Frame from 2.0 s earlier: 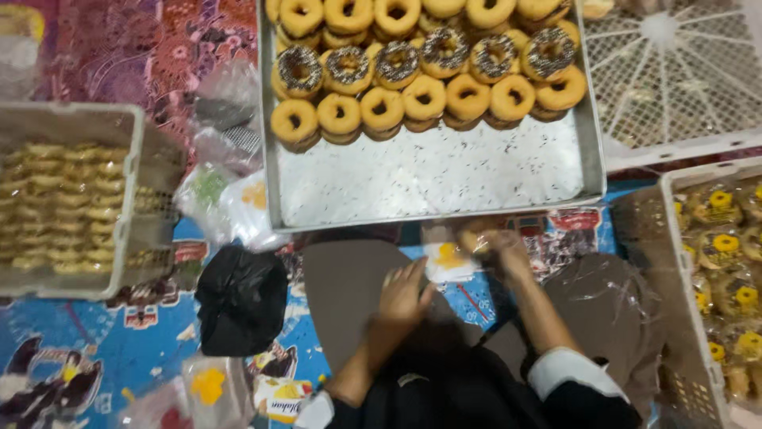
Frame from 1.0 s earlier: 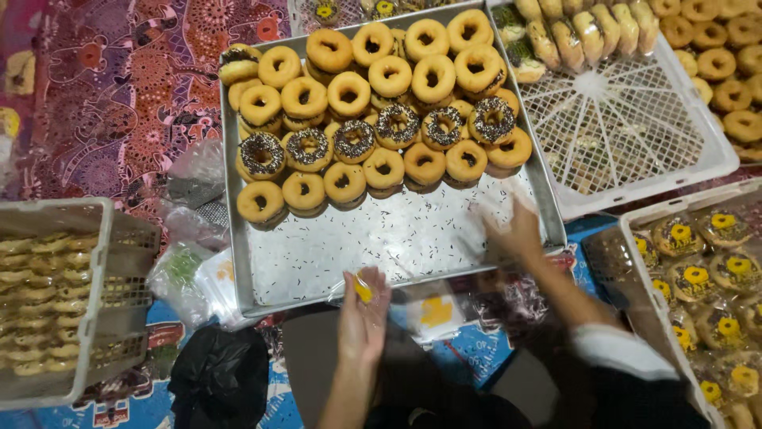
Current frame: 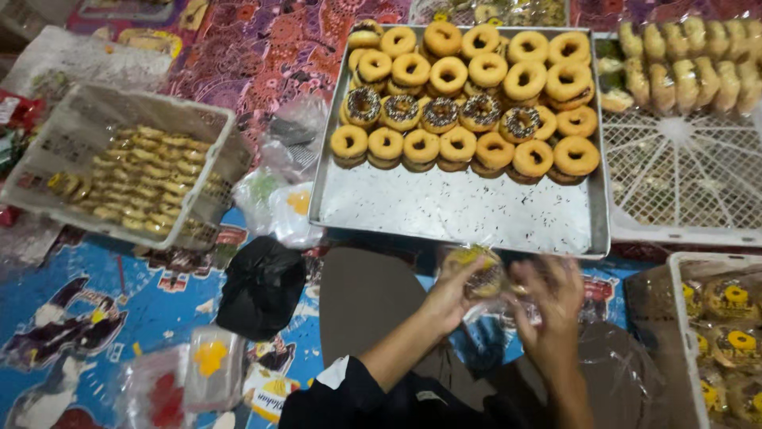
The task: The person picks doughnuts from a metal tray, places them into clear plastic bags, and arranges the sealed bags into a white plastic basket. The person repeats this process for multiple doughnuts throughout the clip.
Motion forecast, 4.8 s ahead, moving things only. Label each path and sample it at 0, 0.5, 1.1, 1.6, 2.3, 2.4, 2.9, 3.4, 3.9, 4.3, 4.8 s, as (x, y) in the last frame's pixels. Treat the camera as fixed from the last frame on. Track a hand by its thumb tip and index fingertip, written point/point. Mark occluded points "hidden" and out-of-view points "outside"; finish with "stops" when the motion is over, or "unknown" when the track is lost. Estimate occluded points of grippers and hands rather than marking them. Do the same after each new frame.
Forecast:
chocolate sprinkle doughnut: (476, 272) (497, 371) (448, 335) (435, 341) hidden hidden hidden hidden hidden hidden hidden
chocolate sprinkle doughnut: (520, 123) (520, 123) (520, 123) (520, 123) (520, 123) (520, 123) (520, 123) (521, 147) (492, 258) (514, 286) (524, 348)
clear bag with yellow logo: (474, 267) (491, 369) (436, 331) (438, 333) hidden hidden hidden hidden hidden hidden hidden
clear bag with yellow logo: hidden hidden hidden hidden (467, 310) (461, 305) (329, 255) (408, 212) (479, 255) (505, 282) (513, 332)
left hand: (478, 263)/(474, 254) (490, 341)/(493, 345) (416, 292)/(422, 294) (407, 357)/(403, 334) (459, 312)/(448, 275) (458, 296)/(442, 271) (326, 222)/(347, 220) (389, 187)/(414, 182) (492, 255)/(497, 246) (503, 270)/(500, 252) (523, 324)/(536, 316)
right hand: (511, 301)/(538, 273) (537, 337)/(530, 317) (463, 300)/(455, 294) (446, 327)/(447, 315) (469, 274)/(472, 250) (464, 287)/(464, 259) (533, 197)/(547, 175) (504, 171)/(580, 120) (491, 292)/(567, 245) (535, 330)/(586, 304) (556, 350)/(556, 325)

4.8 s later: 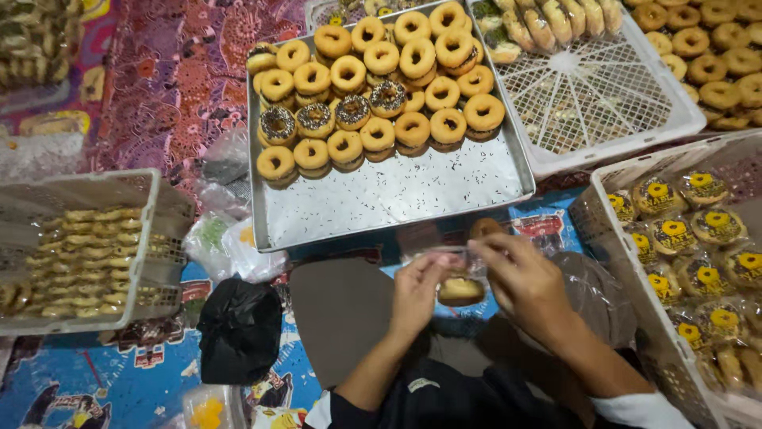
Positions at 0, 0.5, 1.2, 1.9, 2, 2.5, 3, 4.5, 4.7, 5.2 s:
chocolate sprinkle doughnut: (460, 290) (424, 296) (393, 303) (518, 319) (596, 322) (712, 387) outside hidden hidden hidden
clear bag with yellow logo: (457, 281) (424, 296) (392, 311) (496, 334) (565, 343) (686, 401) (754, 387) hidden hidden hidden
clear bag with yellow logo: hidden hidden hidden hidden hidden hidden hidden (434, 269) (434, 301) (405, 240)
left hand: (452, 269)/(462, 259) (461, 327)/(486, 322) (382, 314)/(379, 305) (498, 291)/(514, 301) (525, 297)/(551, 320) (591, 290)/(594, 289) (710, 346)/(741, 314) (422, 284)/(400, 263) (426, 288)/(406, 248) (377, 257)/(367, 243)
right hand: (482, 280)/(474, 259) (482, 366)/(467, 333) (402, 303)/(400, 297) (539, 340)/(520, 311) (604, 350)/(591, 326) (714, 399)/(715, 374) outside (488, 268)/(480, 246) (429, 263)/(425, 251) (405, 276)/(388, 249)

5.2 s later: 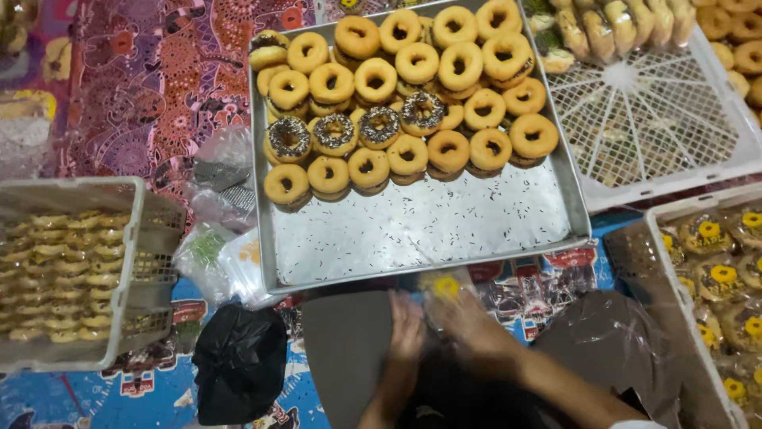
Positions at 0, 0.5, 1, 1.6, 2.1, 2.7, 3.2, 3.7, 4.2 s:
chocolate sprinkle doughnut: (423, 113) (424, 137) (502, 301) (527, 376) (512, 397) (389, 365) hidden hidden hidden
chocolate sprinkle doughnut: (379, 126) (379, 126) (379, 126) (379, 126) (379, 126) (379, 126) (379, 126) (379, 126) (397, 165)
clear bag with yellow logo: (445, 290) (357, 259) (474, 289) (533, 376) (515, 402) (389, 366) hidden hidden hidden
clear bag with yellow logo: hidden hidden hidden hidden hidden hidden hidden (439, 303) (340, 264)
left hand: (412, 304)/(397, 283) (327, 256)/(353, 235) (475, 289)/(475, 272) (520, 346)/(531, 342) (513, 418)/(528, 419) (372, 387)/(374, 375) (445, 324)/(421, 283) (415, 334)/(409, 309) (321, 259)/(346, 237)
right hand: (449, 333)/(429, 303) (409, 170)/(452, 104) (497, 331)/(566, 277) (561, 370)/(554, 348) (513, 414)/(502, 388) (410, 364)/(413, 360) (481, 285)/(476, 274) (448, 369)/(423, 329) (392, 196)/(419, 127)

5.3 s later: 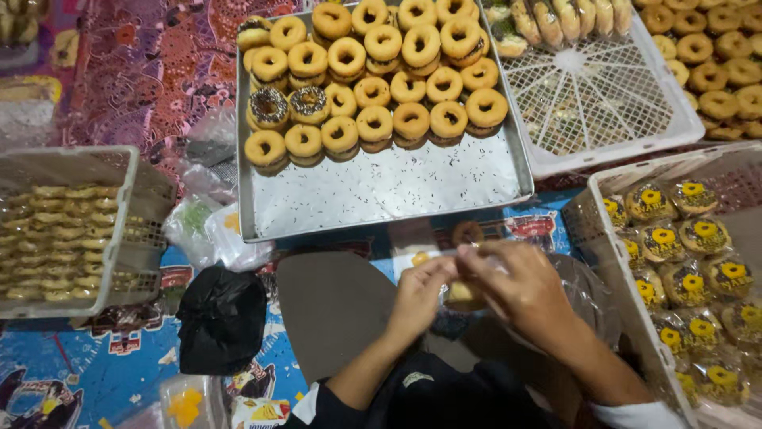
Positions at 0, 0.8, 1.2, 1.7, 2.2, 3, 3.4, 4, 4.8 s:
chocolate sprinkle doughnut: (464, 292) (402, 351) (414, 337) (364, 321) (386, 296) hidden hidden hidden hidden
chocolate sprinkle doughnut: (308, 104) (308, 104) (308, 104) (308, 104) (308, 104) (308, 104) (308, 104) (388, 216) (470, 333)
clear bag with yellow logo: (462, 287) (408, 343) (416, 333) (368, 323) (387, 297) hidden hidden hidden hidden
clear bag with yellow logo: hidden hidden hidden hidden hidden (395, 266) (243, 213) (360, 202) (471, 329)
left hand: (458, 271)/(469, 267) (406, 306)/(416, 301) (411, 324)/(420, 320) (339, 296)/(352, 299) (364, 328)/(359, 308) (390, 275)/(381, 258) (221, 207)/(242, 190) (358, 198)/(369, 187) (454, 315)/(471, 310)
right hand: (484, 288)/(474, 262) (494, 275)/(490, 261) (484, 280)/(471, 254) (380, 282)/(374, 289) (410, 283)/(407, 274) (391, 273)/(386, 263) (269, 141)/(291, 77) (378, 227)/(425, 165) (504, 288)/(496, 265)

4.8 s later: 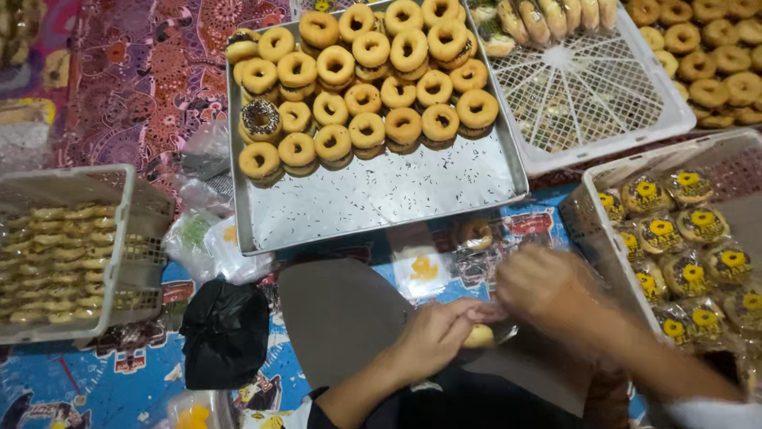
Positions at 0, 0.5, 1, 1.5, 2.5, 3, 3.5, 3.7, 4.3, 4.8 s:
chocolate sprinkle doughnut: (477, 334) (422, 335) (423, 284) (495, 278) hidden hidden hidden hidden hidden hidden
chocolate sprinkle doughnut: (260, 119) (260, 119) (260, 119) (260, 119) (260, 119) (260, 119) (260, 119) (260, 119) (260, 119) (387, 220)
clear bag with yellow logo: (479, 330) (421, 334) (423, 283) (494, 279) hidden hidden hidden hidden hidden hidden
clear bag with yellow logo: hidden hidden hidden hidden hidden hidden (414, 285) (420, 284) (229, 230) (339, 207)
left hand: (461, 316)/(478, 311) (396, 297)/(410, 296) (407, 302)/(403, 289) (488, 269)/(499, 273) (539, 229)/(538, 223) (380, 322)/(376, 305) (410, 287)/(388, 248) (412, 293)/(395, 256) (206, 228)/(223, 209) (314, 203)/(329, 185)
right hand: (510, 288)/(502, 265) (431, 295)/(422, 301) (429, 285)/(429, 278) (529, 300)/(522, 260) (667, 176)/(686, 168) (688, 176)/(713, 161) (400, 253)/(396, 238) (398, 252)/(392, 242) (238, 146)/(245, 86) (380, 235)/(420, 167)

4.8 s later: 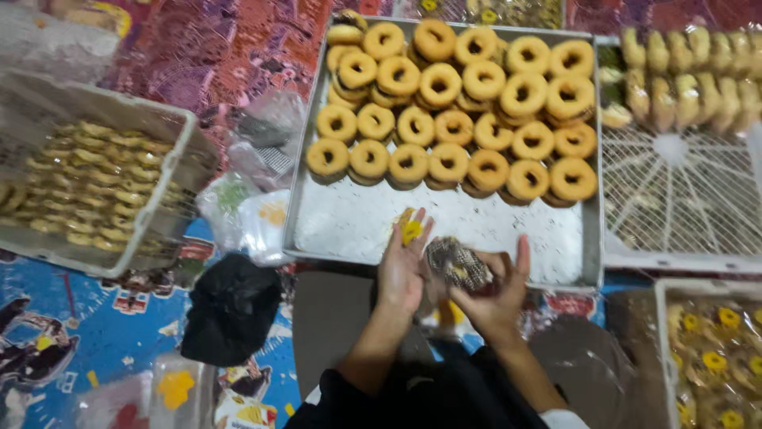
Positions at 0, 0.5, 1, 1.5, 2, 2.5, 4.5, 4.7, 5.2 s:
chocolate sprinkle doughnut: (457, 265) (460, 269) (501, 345) (498, 426) (451, 362) (411, 305) hidden hidden hidden
chocolate sprinkle doughnut: (573, 179) (573, 179) (573, 179) hidden hidden hidden (556, 297) (509, 332) (518, 303)
clear bag with yellow logo: (411, 235) (451, 267) (497, 347) outside (448, 372) (403, 319) hidden hidden hidden
clear bag with yellow logo: hidden hidden hidden hidden hidden hidden (486, 271) (526, 311) (529, 311)
left hand: (391, 227)/(408, 210) (469, 273)/(475, 266) (483, 325)/(491, 313) (504, 404)/(515, 398) (503, 364)/(509, 356) (384, 351)/(387, 343) (469, 241)/(499, 231) (521, 277)/(538, 264) (540, 319)/(525, 297)
right hand: (453, 286)/(523, 233) (488, 317)/(557, 280) (526, 332)/(519, 322) outside outside (425, 333)/(424, 330) (600, 306)/(579, 291) (543, 345)/(525, 317) (565, 353)/(589, 339)

